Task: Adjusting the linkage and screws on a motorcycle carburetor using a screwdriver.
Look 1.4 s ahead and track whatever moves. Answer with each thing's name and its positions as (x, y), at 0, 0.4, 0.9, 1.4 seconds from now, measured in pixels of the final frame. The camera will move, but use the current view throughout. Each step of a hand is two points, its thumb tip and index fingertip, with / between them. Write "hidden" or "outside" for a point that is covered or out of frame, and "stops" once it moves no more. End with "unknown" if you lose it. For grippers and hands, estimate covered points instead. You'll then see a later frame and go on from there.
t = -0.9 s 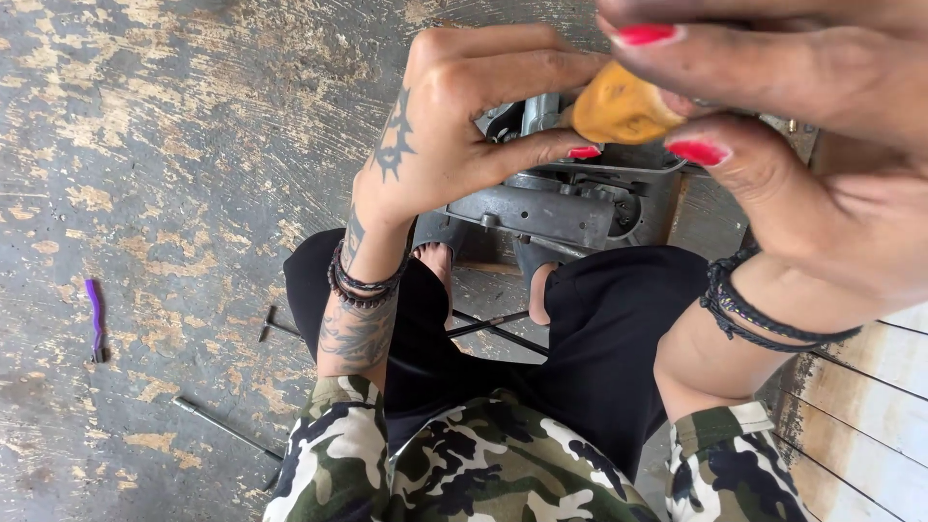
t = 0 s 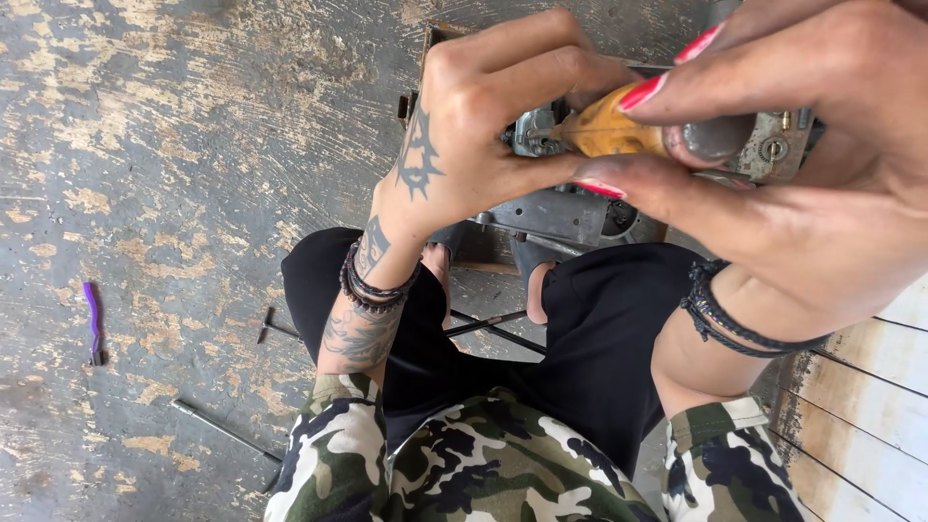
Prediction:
screwdriver with yellow-orange handle: (638, 126) (638, 122) (621, 112) hidden
left hand: (621, 174)/(642, 80) (615, 156)/(618, 77) (597, 142)/(612, 75) (614, 162)/(636, 93)
right hand: (677, 126)/(664, 77) (673, 144)/(673, 72) (662, 152)/(671, 59) unknown

